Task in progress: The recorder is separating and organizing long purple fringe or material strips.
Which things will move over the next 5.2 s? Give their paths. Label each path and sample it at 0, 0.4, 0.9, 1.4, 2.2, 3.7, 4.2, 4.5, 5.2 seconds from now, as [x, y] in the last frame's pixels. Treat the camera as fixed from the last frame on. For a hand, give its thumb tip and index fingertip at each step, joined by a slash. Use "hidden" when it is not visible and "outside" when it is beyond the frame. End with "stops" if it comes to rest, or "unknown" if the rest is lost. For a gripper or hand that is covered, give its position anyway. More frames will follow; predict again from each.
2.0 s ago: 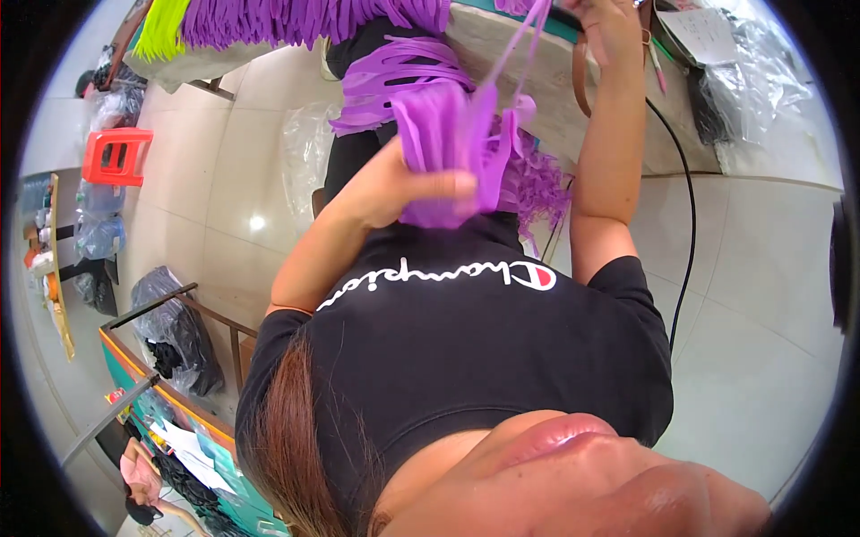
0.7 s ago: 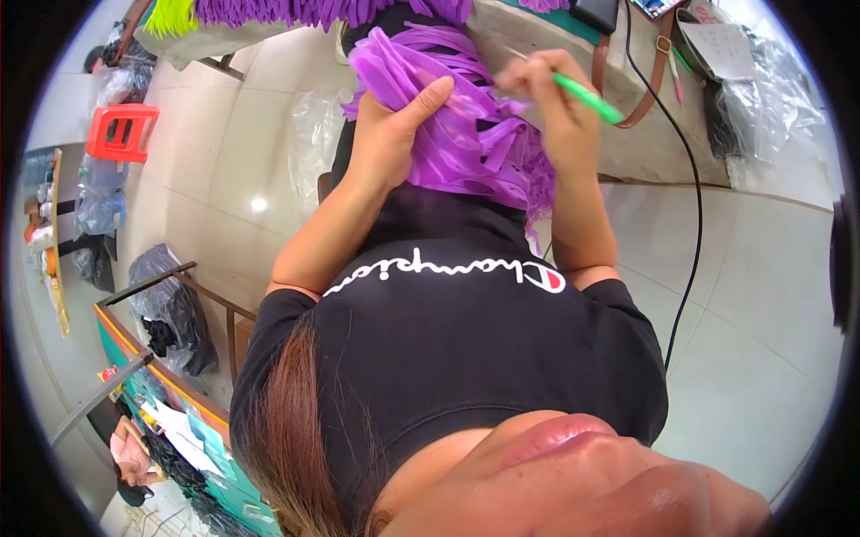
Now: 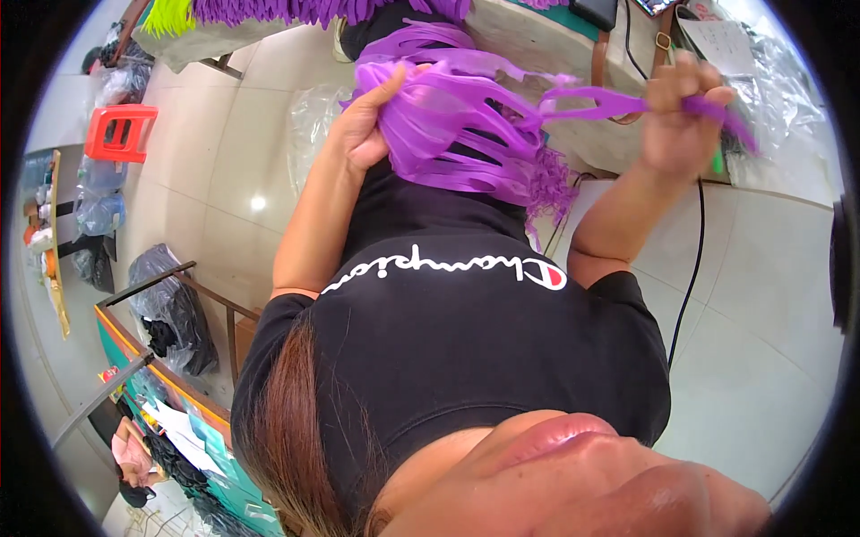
green-handled pick tool: [716, 156] [564, 126] [563, 107] [598, 21] [515, 137] [588, 10] [506, 104] [514, 77] [503, 78]
sheet of joined purple strips: [441, 124] [426, 113] [427, 112] [422, 112] [412, 109] [431, 132] [403, 122] [403, 124] [423, 168]
left hand: [400, 71]/[425, 68] [440, 95]/[434, 60] [437, 108]/[436, 80] [412, 78]/[412, 72] [426, 77]/[422, 82] [397, 77]/[438, 86] [403, 95]/[398, 77] [412, 100]/[404, 78] [428, 240]/[454, 188]
right hand: [734, 96]/[701, 98] [567, 86]/[514, 128] [525, 60]/[515, 98] outside/[569, 42] [453, 104]/[474, 119] outside [444, 89]/[439, 79] [455, 82]/[444, 80] outside

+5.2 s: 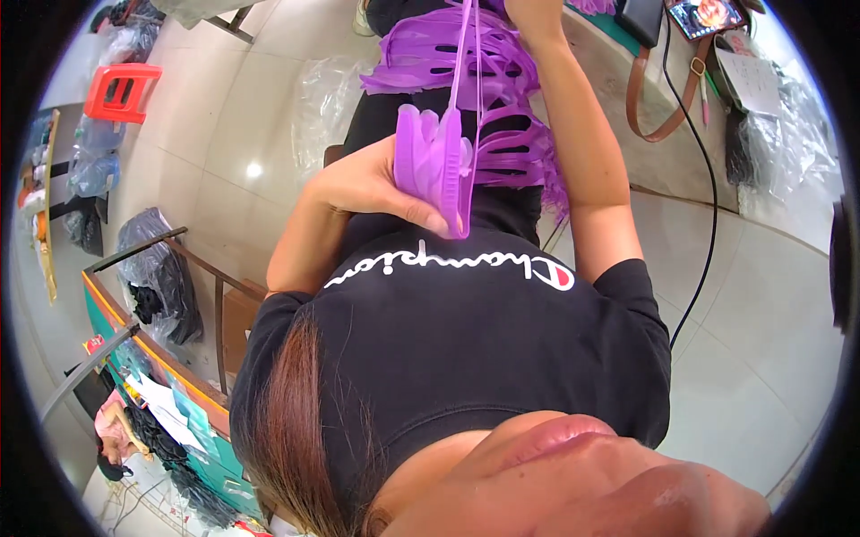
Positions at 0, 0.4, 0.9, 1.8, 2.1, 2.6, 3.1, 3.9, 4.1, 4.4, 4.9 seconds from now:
green-handled pick tool: [526, 76] [519, 76] [493, 135] [476, 44] [468, 14] [532, 100] [501, 140] [507, 123] [491, 143] [464, 128] [502, 110]
sheet of joined purple strips: [437, 161] [399, 120] [399, 115] [425, 137] [423, 136] [400, 119] [396, 117] [400, 121] [397, 121] [394, 114] [399, 118]
left hand: [438, 236]/[466, 183] [387, 80]/[390, 79] [400, 80]/[396, 77] [389, 94]/[394, 88] [393, 100]/[406, 87] [424, 130]/[417, 88] [426, 127]/[411, 95] [400, 87]/[400, 85] [398, 84]/[400, 84] [400, 86]/[395, 88] [416, 107]/[406, 94]
right hand: outside [438, 66]/[439, 68] [429, 105]/[432, 94] [664, 125]/[657, 110] outside [492, 100]/[472, 102] [458, 105]/[456, 103] [451, 95]/[449, 88] [434, 116]/[439, 107] [438, 114]/[441, 109] [436, 112]/[474, 100]

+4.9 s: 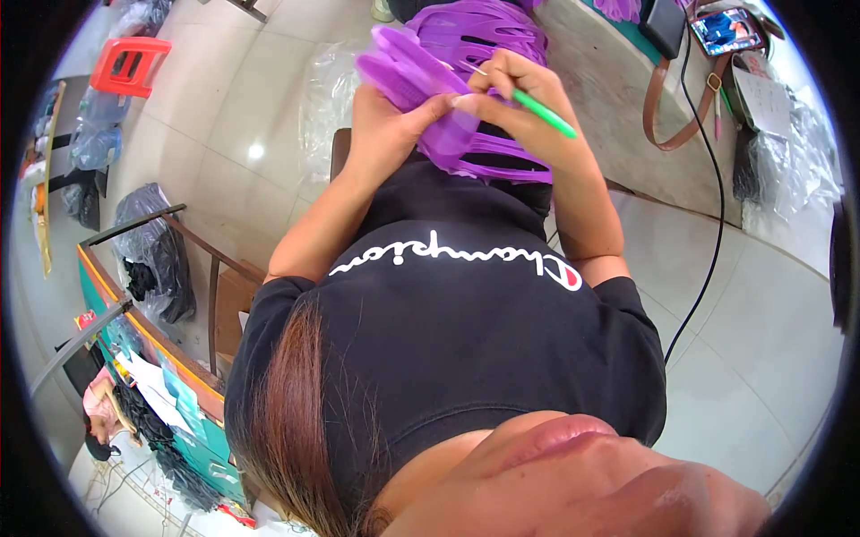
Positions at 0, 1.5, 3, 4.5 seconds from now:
green-handled pick tool: [537, 109] [548, 104] [516, 133] [555, 86]
left hand: [450, 93]/[441, 79] [438, 88]/[427, 61] [428, 65]/[427, 67] [452, 116]/[411, 44]
right hand: [471, 100]/[512, 95] [504, 85]/[482, 88] [457, 98]/[461, 88] [514, 46]/[479, 52]

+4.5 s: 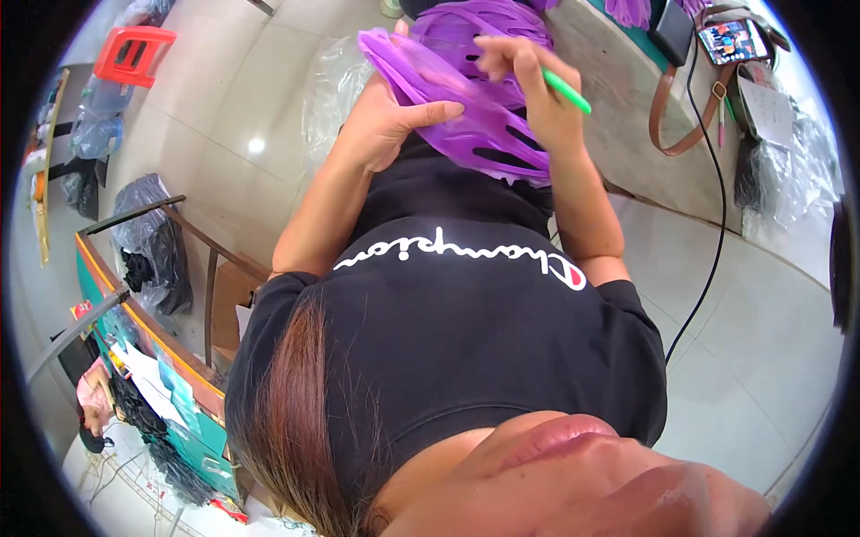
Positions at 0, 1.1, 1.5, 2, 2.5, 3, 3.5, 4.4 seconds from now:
green-handled pick tool: [562, 87] [563, 113] [561, 113] [585, 31] [561, 83] [531, 144] [546, 107] [570, 80]
left hand: [459, 113]/[420, 41] [467, 106]/[407, 26] [465, 106]/[410, 25] [463, 137]/[457, 91] [465, 97]/[461, 93] [448, 77]/[447, 76] [463, 95]/[457, 82] [463, 114]/[441, 43]
right hand: [523, 47]/[488, 51] [527, 77]/[498, 111] [523, 77]/[496, 109] outside/[513, 19] outside/[513, 21] [473, 104]/[483, 103] [509, 73]/[524, 89] [556, 47]/[515, 57]

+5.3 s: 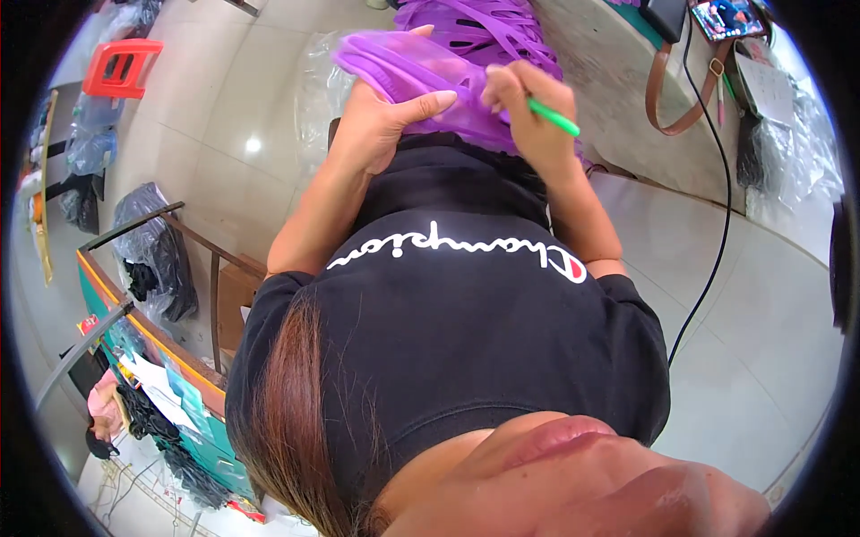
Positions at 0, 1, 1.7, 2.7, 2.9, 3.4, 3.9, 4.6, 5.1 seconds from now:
green-handled pick tool: [547, 113] [524, 137] [561, 89] [500, 46] [560, 85] [549, 95] [527, 108] outside [528, 126]
sheet of joined purple strips: [430, 83] [423, 96] [434, 100] [454, 112] [443, 97] [437, 80] [432, 82] [445, 98] [426, 81]
left hand: [455, 98]/[433, 39] [430, 65]/[432, 65] [425, 73]/[418, 66] [428, 92]/[436, 69] [433, 95]/[434, 63] [458, 96]/[444, 46] [455, 99]/[437, 45] [422, 82]/[427, 75] [423, 62]/[431, 60]
right hand: [507, 63]/[495, 84] [466, 104]/[476, 99] [490, 64]/[499, 86] [479, 24]/[478, 11] [514, 58]/[490, 48] [507, 81]/[492, 86] [489, 78]/[486, 76] outside/[491, 6] [467, 93]/[473, 81]

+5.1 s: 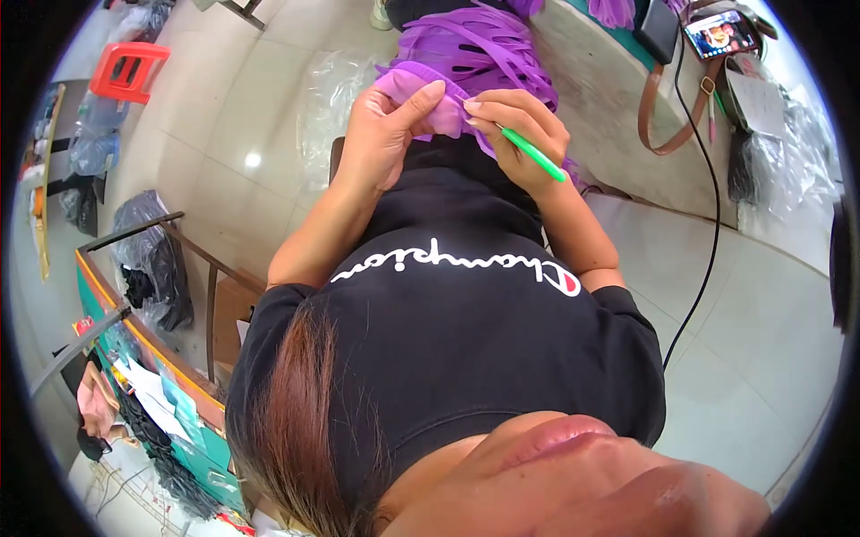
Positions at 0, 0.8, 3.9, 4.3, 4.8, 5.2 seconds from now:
green-handled pick tool: [528, 149] [547, 95] [657, 32] [592, 86] [563, 119] [569, 133]
sheet of joined purple strips: hidden hidden [566, 101] [475, 103] [471, 122] [462, 118]
left hand: [431, 87]/[438, 85] [428, 95]/[420, 91] [493, 87]/[555, 35] [448, 86]/[449, 59] [445, 70]/[454, 63] [438, 69]/[450, 63]
right hand: [472, 117]/[478, 106] [490, 85]/[487, 89] outside [523, 52]/[562, 64] [514, 66]/[550, 92] [561, 89]/[542, 90]

